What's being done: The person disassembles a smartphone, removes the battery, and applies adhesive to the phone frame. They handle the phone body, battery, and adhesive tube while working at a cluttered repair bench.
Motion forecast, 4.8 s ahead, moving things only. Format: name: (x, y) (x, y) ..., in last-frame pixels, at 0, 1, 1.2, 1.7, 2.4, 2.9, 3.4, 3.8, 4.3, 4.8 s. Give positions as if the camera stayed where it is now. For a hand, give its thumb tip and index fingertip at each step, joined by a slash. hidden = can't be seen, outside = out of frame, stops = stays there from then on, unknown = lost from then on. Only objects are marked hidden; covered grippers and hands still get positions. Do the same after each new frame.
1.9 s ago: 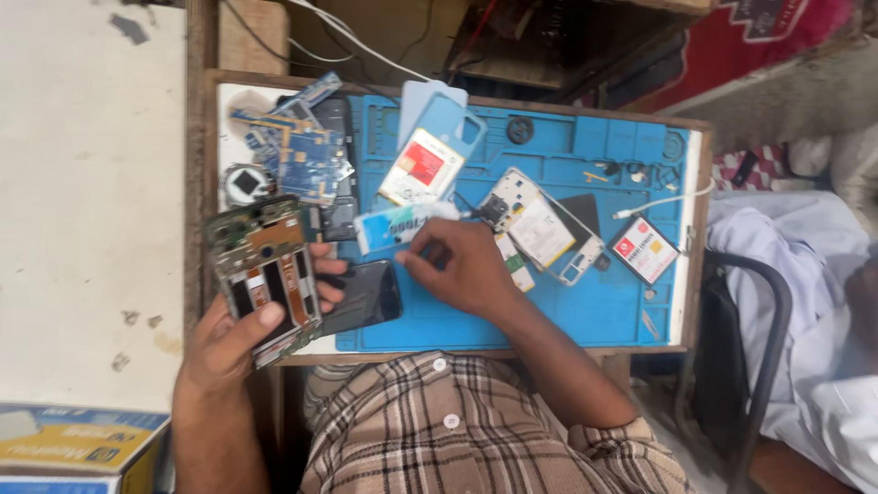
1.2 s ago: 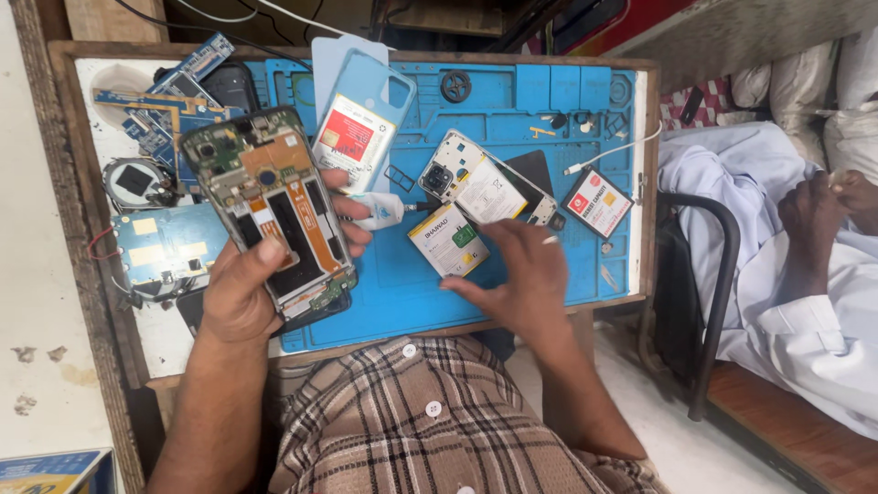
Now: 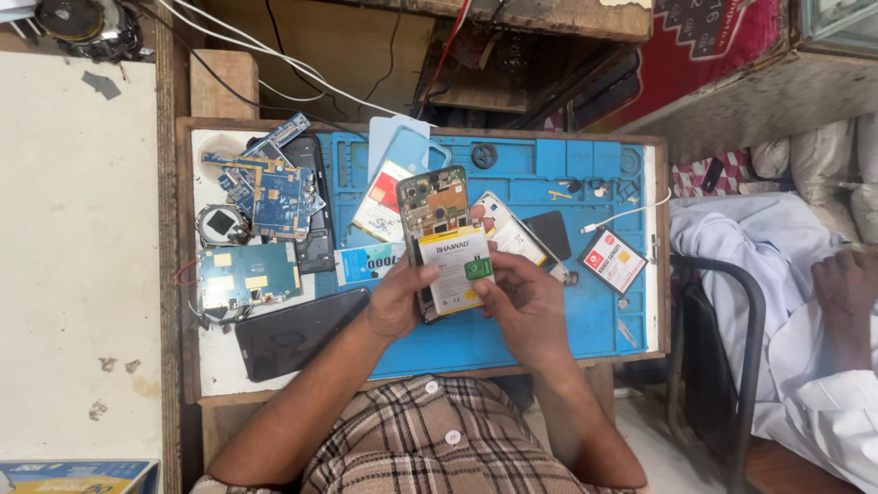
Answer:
opened smartphone body: (442, 236) (443, 245) (444, 246) (442, 245) (440, 246) (439, 247) (442, 249) (458, 256) (455, 259) (463, 268)
left hand: (435, 267)/(473, 206) (448, 255)/(480, 218) (450, 247)/(481, 217) (455, 236)/(480, 210) (449, 245)/(475, 215) (447, 243)/(476, 216) (450, 250)/(474, 218) (469, 269)/(487, 243) (469, 270)/(486, 240) (477, 282)/(488, 265)
right hand: (478, 283)/(480, 257) (458, 289)/(480, 243) (467, 286)/(485, 249) (480, 288)/(481, 273) (499, 277)/(501, 269) (495, 279)/(498, 270) (494, 276)/(499, 264) (486, 259)/(494, 234) (484, 259)/(483, 229) (490, 266)/(487, 237)

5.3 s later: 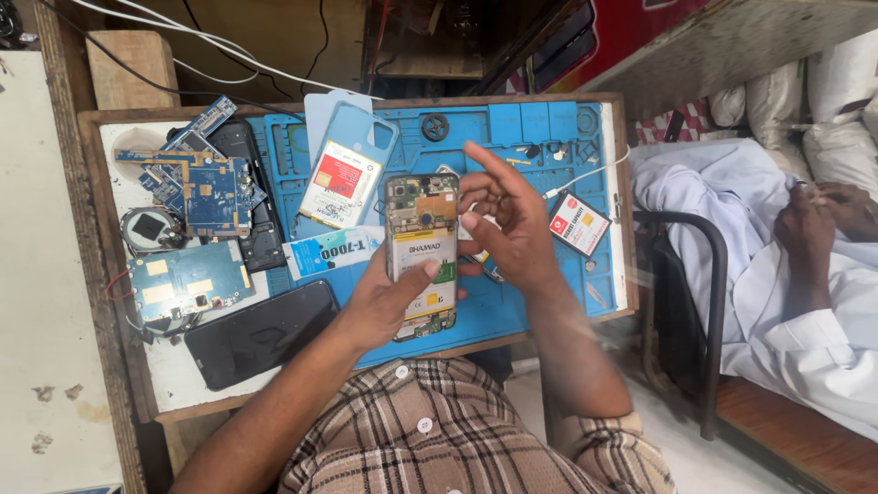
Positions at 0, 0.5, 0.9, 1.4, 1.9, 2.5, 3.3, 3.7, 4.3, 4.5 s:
opened smartphone body: (421, 257) (426, 260) (433, 262) (419, 256) (348, 200) (369, 195) (406, 208) (465, 263) (455, 257) (455, 258)
Bhajwad battery with green sticker: (424, 273) (427, 276) (431, 280) (419, 272) (368, 223) (384, 213) (415, 224) (462, 279) (454, 272) (452, 272)
phone frame with camera cover: (471, 211) (471, 211) (471, 211) (471, 211) (480, 222) (512, 216) (556, 191) (592, 188) (530, 180) (517, 173)
left hand: (433, 260)/(452, 224) (439, 263)/(450, 235) (442, 266)/(452, 237) (437, 273)/(441, 231) (311, 212)/(375, 162) (280, 194)/(387, 139) (407, 209)/(432, 169) (478, 272)/(495, 240) (463, 279)/(487, 228) (457, 274)/(482, 230)
right hand: (463, 218)/(469, 153) (445, 232)/(448, 178) (431, 236)/(447, 182) (464, 227)/(478, 170) (483, 295)/(517, 225) (516, 290)/(547, 227) (576, 260)/(538, 214) (600, 263)/(557, 209) (500, 260)/(543, 212) (487, 253)/(540, 211)

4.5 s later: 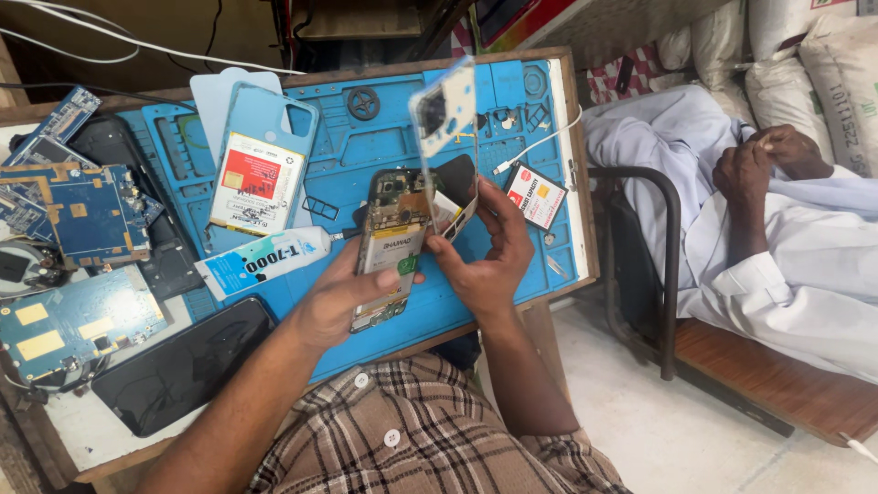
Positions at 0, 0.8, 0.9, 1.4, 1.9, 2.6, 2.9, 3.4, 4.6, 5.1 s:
opened smartphone body: (391, 250) (367, 236) (362, 234) (364, 233) (360, 231) (350, 216) (349, 213) (342, 211) (291, 242) (105, 290)
Bhajwad battery with green sticker: (390, 266) (374, 253) (370, 250) (371, 245) (369, 244) (357, 228) (358, 225) (355, 227) (303, 261) (138, 307)
phone frame with camera cover: (446, 148) (414, 154) (403, 158) (411, 154) (406, 156) (348, 210) (349, 206) (342, 209) (282, 245) (99, 291)
white battery with yellow edges: (447, 214) (447, 214) (447, 214) (447, 214) (447, 214) (447, 214) (447, 214) (447, 214) (447, 214) (406, 217)
left hand: (391, 271)/(421, 213) (393, 254)/(398, 193) (400, 247)/(393, 189) (414, 241)/(404, 189) (411, 244)/(398, 190) (339, 228)/(380, 174) (345, 228)/(384, 176) (338, 221)/(373, 158) (311, 272)/(331, 208) (149, 316)/(139, 211)
right hand: (431, 237)/(484, 184) (438, 236)/(470, 195) (431, 240)/(465, 198) (433, 239)/(467, 200) (453, 229)/(458, 204) (407, 278)/(409, 261) (403, 273)/(406, 255) (396, 271)/(415, 232) (432, 260)/(443, 231) (414, 262)/(435, 212)

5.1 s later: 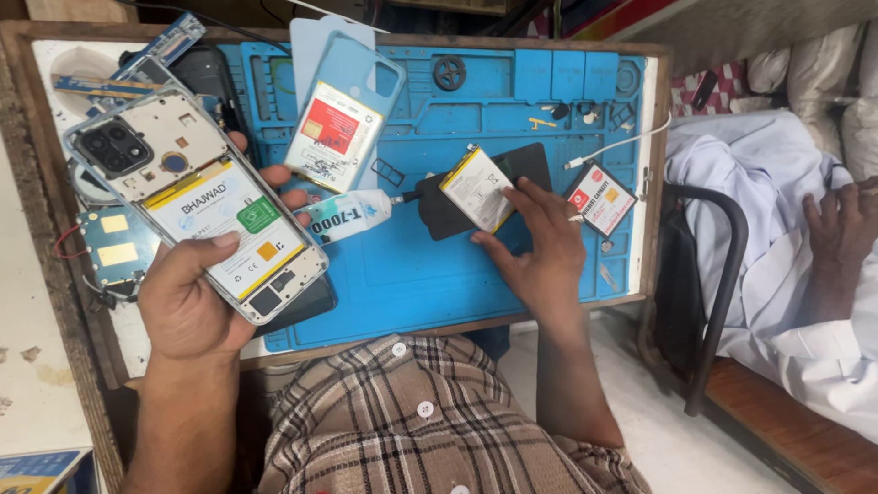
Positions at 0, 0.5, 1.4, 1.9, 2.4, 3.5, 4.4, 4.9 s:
opened smartphone body: (200, 209) (266, 203) (361, 192) (411, 214) (439, 229) (440, 245) (31, 284) (52, 280)
Bhajwad battery with green sticker: (226, 231) (286, 227) (371, 219) (416, 237) (441, 246) (437, 257) (63, 306) (82, 297)
phone frame with camera cover: (199, 207) (266, 201) (363, 190) (419, 212) (448, 230) (436, 246) (28, 284) (45, 280)
white battery with yellow edges: (479, 191) (598, 209) (542, 246) (603, 196) (679, 79) hidden hidden hidden
red and white battery with black edges: (601, 200) (601, 200) (601, 200) (638, 149) (688, 79) hidden hidden hidden
T-7000 adhesive tube: (340, 215) (340, 215) (340, 215) (340, 215) (340, 215) (340, 215) (340, 215) (407, 181)
small black tube cap: (413, 195) (413, 195) hidden hidden hidden hidden (386, 190) (452, 197)
flat black phone-shaped sheet: (483, 192) (483, 192) (483, 192) (483, 192) (483, 192) (483, 192) (437, 187) (472, 200)
left hand: (237, 241)/(238, 138) (301, 245)/(311, 143) (384, 226)/(397, 154) (429, 245)/(448, 173) (449, 256)/(472, 203) (444, 275)/(469, 227) (45, 316)/(86, 206) (73, 301)/(85, 194)
right hand: (475, 237)/(509, 191) (621, 256)/(614, 214) (541, 282)/(578, 272) (601, 235)/(643, 185) (663, 128)/(713, 88) unknown

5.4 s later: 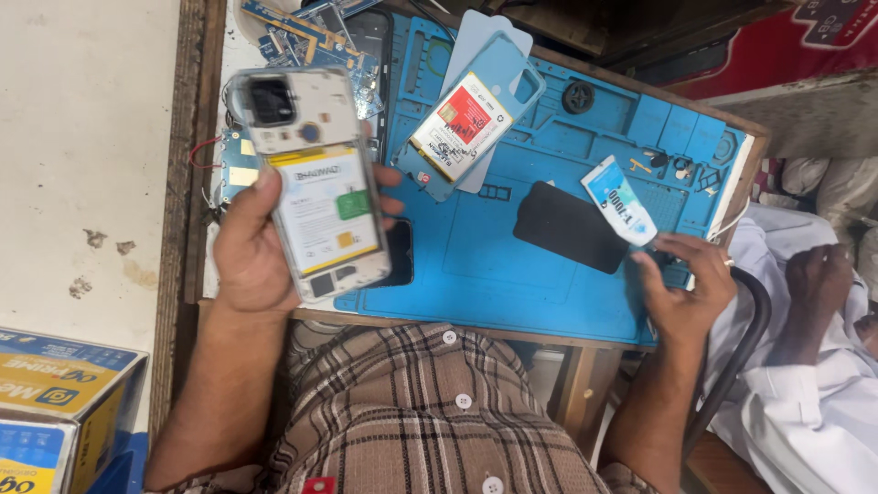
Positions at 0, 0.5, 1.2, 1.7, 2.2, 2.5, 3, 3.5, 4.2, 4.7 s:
opened smartphone body: (313, 188) (477, 204) (480, 204) (482, 196) (493, 199) (492, 198) (497, 201) (496, 197) (483, 186) (439, 172)
Bhajwad battery with green sticker: (325, 210) (495, 221) (485, 223) (489, 217) (499, 221) (498, 218) (503, 221) (501, 217) (494, 213) (452, 198)
phone frame with camera cover: (313, 187) (492, 200) (606, 230) (565, 210) (565, 210) (565, 210) (565, 210) (565, 210) (565, 210) (575, 225)
small black tube cap: (616, 238) (661, 258) stops
small black speaker module: hidden hidden (503, 276) (514, 271) (512, 276) (521, 278) (494, 278) (504, 274) (498, 263) (473, 256)
left hand: (271, 174)/(363, 133) (454, 191)/(518, 179) (480, 201)/(515, 161) (474, 203)/(519, 152) (491, 201)/(533, 159) (497, 197)/(530, 159) (504, 201)/(536, 164) (501, 198)/(531, 162) (483, 194)/(521, 147) (436, 193)/(473, 128)
right hand: (641, 250)/(663, 246) (467, 293)/(533, 224) (599, 304)/(591, 241) (524, 290)/(562, 261) (511, 289)/(520, 263) (516, 292)/(531, 268) (493, 298)/(497, 266) (486, 300)/(491, 284) (487, 292)/(484, 283) (547, 285)/(606, 255)

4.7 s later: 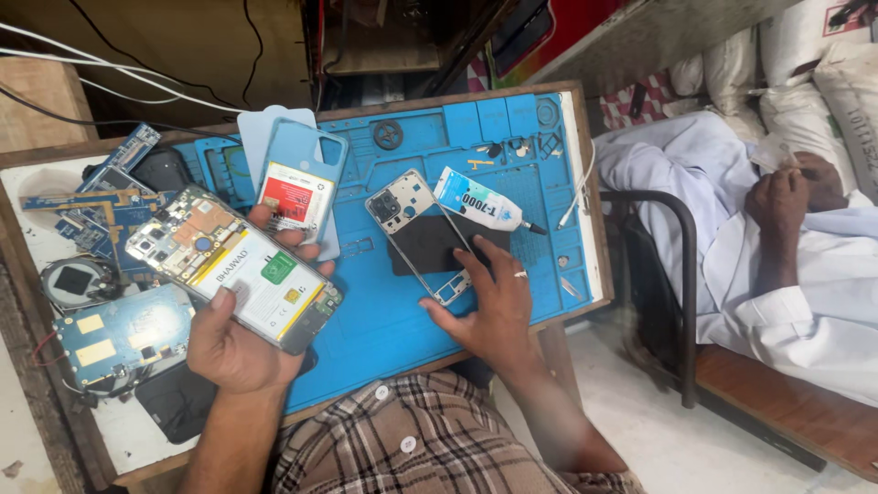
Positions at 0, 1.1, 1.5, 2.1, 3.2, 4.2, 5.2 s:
opened smartphone body: (233, 269) (292, 253) (291, 253) (287, 249) (324, 252) (363, 263) (360, 259)
Bhajwad battery with green sticker: (261, 284) (303, 268) (297, 263) (292, 260) (335, 269) (371, 279) (371, 274)
phone frame with camera cover: (424, 237) (401, 278) (393, 278) (388, 281) (421, 291) (438, 307) (449, 300)
T-7000 adhesive tube: (479, 200) (479, 200) (479, 200) (479, 200) (468, 243) (548, 224) (505, 288)
small black speaker module: (310, 324) (355, 312) (355, 311) (354, 311) hidden hidden hidden
left hand: (225, 294)/(259, 211) (337, 282)/(326, 197) (332, 285)/(320, 198) (333, 280)/(321, 190) (384, 297)/(361, 217) (416, 308)/(394, 230) (421, 303)/(398, 233)
right hand: (428, 301)/(459, 251) (471, 269)/(454, 291) (517, 229)/(536, 210) (552, 227)/(546, 210) (478, 268)/(494, 240) (540, 229)/(517, 205) (466, 262)/(464, 242)

